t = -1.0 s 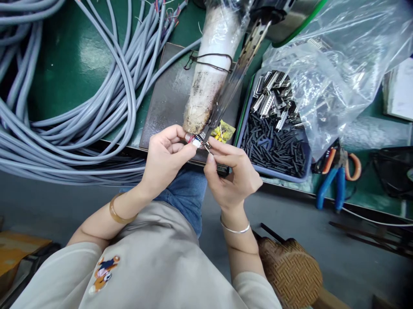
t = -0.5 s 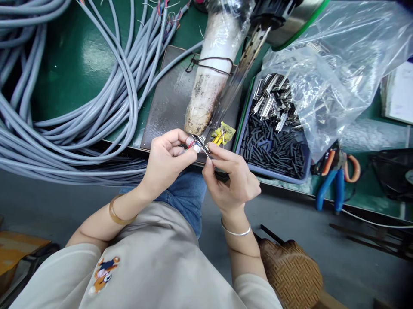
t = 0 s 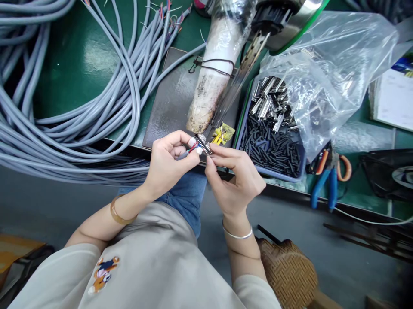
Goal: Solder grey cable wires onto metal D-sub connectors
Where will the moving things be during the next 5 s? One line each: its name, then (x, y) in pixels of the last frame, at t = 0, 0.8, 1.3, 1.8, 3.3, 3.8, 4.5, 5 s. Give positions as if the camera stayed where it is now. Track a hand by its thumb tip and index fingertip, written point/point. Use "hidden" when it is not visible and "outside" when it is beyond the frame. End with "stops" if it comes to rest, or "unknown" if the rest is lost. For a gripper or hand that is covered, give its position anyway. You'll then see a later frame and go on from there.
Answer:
metal D-sub connector: (203, 144) (201, 145) (205, 143) (204, 146) (206, 144) (206, 150) (201, 161) (207, 164)
grey cable with coloured wires: (183, 154) (181, 156) (183, 153) (184, 156) (185, 153) (185, 159) (177, 172) (179, 174)
thin solder wire: (222, 137) (220, 139) (216, 140) (217, 140) (226, 133) (225, 135) (216, 146) (235, 153)
left hand: (201, 155)/(195, 151) (200, 154)/(194, 151) (203, 149)/(196, 147) (202, 157)/(195, 154) (204, 150)/(198, 148) (201, 159)/(195, 159) (195, 179)/(190, 173) (194, 179)/(196, 180)
right hand: (208, 158)/(209, 164) (206, 158)/(207, 164) (208, 154)/(209, 157) (217, 160)/(216, 159) (209, 157)/(209, 160) (214, 161)/(216, 163) (210, 171)/(209, 174) (266, 198)/(277, 192)

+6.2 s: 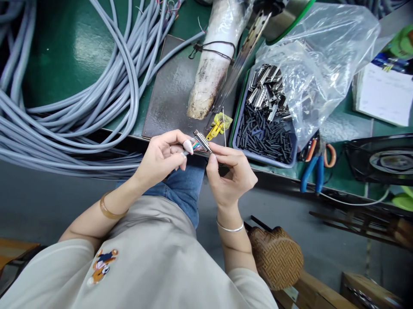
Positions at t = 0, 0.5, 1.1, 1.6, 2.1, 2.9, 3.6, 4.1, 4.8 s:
metal D-sub connector: (203, 142) (206, 152) (205, 156) (207, 150) (207, 162) (199, 156) (205, 150) (202, 146) (199, 146)
grey cable with coloured wires: (181, 151) (181, 155) (180, 158) (180, 162) (182, 157) (176, 159) (179, 166) (177, 160) (176, 157)
thin solder wire: (225, 130) (223, 131) (221, 132) (223, 132) (225, 131) (221, 139) (226, 133) (219, 135) (222, 133)
left hand: (189, 159)/(188, 153) (201, 153)/(193, 149) (198, 158)/(191, 150) (197, 166)/(196, 157) (202, 160)/(195, 154) (196, 163)/(187, 156) (189, 164)/(196, 170) (197, 156)/(195, 157) (182, 165)/(185, 161)
right hand: (211, 156)/(211, 160) (208, 155)/(212, 160) (209, 157)/(213, 163) (215, 160)/(216, 165) (213, 157)/(216, 162) (204, 165)/(203, 169) (210, 162)/(213, 166) (209, 159)/(211, 161) (205, 161)/(206, 166)

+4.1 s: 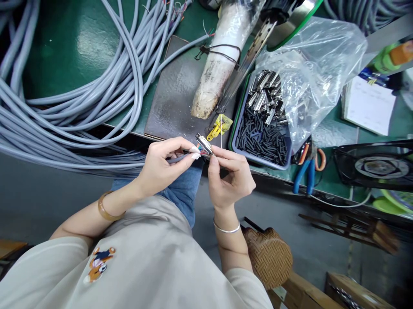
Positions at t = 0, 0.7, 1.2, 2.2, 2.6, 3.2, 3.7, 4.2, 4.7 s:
metal D-sub connector: (205, 145) (201, 145) (202, 141) (210, 130) (208, 131) (210, 129) (209, 136) (211, 168) (211, 172)
grey cable with coloured wires: (179, 158) (179, 155) (179, 150) (184, 139) (183, 142) (186, 139) (184, 148) (184, 171) (183, 171)
thin solder wire: (221, 135) (224, 133) (222, 133) (227, 119) (227, 120) (226, 118) (230, 123) (243, 147) (216, 144)
left hand: (199, 155)/(197, 156) (183, 163)/(188, 159) (196, 150)/(191, 149) (198, 137)/(198, 140) (198, 140)/(198, 142) (199, 134)/(200, 140) (197, 147)/(201, 144) (182, 172)/(180, 176) (175, 170)/(175, 173)
right hand: (210, 158)/(212, 160) (207, 160)/(208, 165) (207, 157)/(208, 157) (212, 142)/(213, 147) (212, 144)/(213, 149) (211, 141)/(212, 143) (211, 149)/(213, 154) (216, 178)/(217, 172) (209, 165)/(205, 174)

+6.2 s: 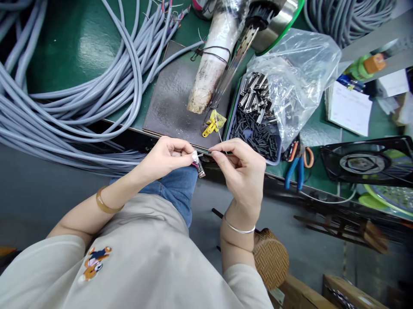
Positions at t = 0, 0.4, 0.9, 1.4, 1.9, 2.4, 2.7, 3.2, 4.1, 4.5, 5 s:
metal D-sub connector: (200, 168) (200, 168) (201, 174) (200, 149) (203, 148) (197, 138) (200, 130) (203, 124) (206, 123) (202, 125) (200, 126)
grey cable with coloured wires: (182, 154) (181, 154) (185, 165) (179, 153) (180, 159) (177, 145) (178, 139) (180, 133) (180, 132) (180, 136) (179, 140)
thin solder wire: (218, 129) (216, 129) (213, 136) (213, 132) (216, 133) (215, 132) (218, 122) (219, 114) (215, 115) (218, 117) (218, 118)
left hand: (200, 161)/(195, 162) (201, 160)/(194, 162) (193, 166)/(193, 153) (199, 151)/(190, 153) (200, 160)/(199, 167) (197, 145)/(189, 145) (196, 138)/(191, 139) (196, 128)/(193, 131) (199, 127)/(195, 131) (197, 132)/(193, 136) (195, 136)/(192, 138)
right hand: (213, 151)/(209, 155) (205, 154)/(203, 160) (193, 165)/(192, 168) (203, 158)/(204, 142) (207, 151)/(203, 142) (211, 150)/(214, 152) (207, 144)/(210, 148) (209, 135)/(211, 139) (208, 131)/(206, 134) (205, 138)/(206, 143) (206, 138)/(206, 142)

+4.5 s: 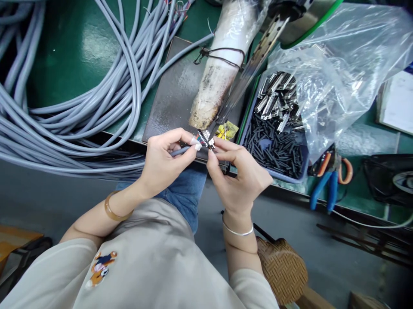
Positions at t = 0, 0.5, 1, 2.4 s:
metal D-sub connector: (206, 139) (204, 140) (204, 151) (209, 139)
grey cable with coloured wires: (181, 151) (180, 154) (182, 161) (185, 145)
left hand: (201, 147)/(196, 151) (198, 151)/(194, 152) (199, 152)/(193, 152) (210, 143)/(197, 143)

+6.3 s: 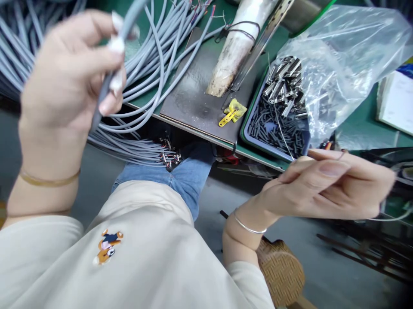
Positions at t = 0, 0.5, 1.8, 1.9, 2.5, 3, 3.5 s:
thin solder wire: (279, 124) (253, 119) (261, 124) (244, 124) (231, 124) (245, 120) (238, 110)
grey cable with coloured wires: (116, 56) (130, 107) (228, 168) (209, 166) (212, 152) (178, 140) (192, 140)
left hand: (120, 59)/(126, 46) (134, 148)/(133, 138) (150, 170)/(159, 173) (141, 177)/(149, 176) (214, 154)/(208, 157) (186, 140)/(185, 139) (200, 142)/(201, 131)
right hand: (337, 158)/(302, 145) (271, 144)/(273, 125) (280, 149)/(303, 122) (243, 147)/(249, 126) (209, 151)/(207, 141) (260, 137)/(244, 133) (217, 135)/(213, 138)

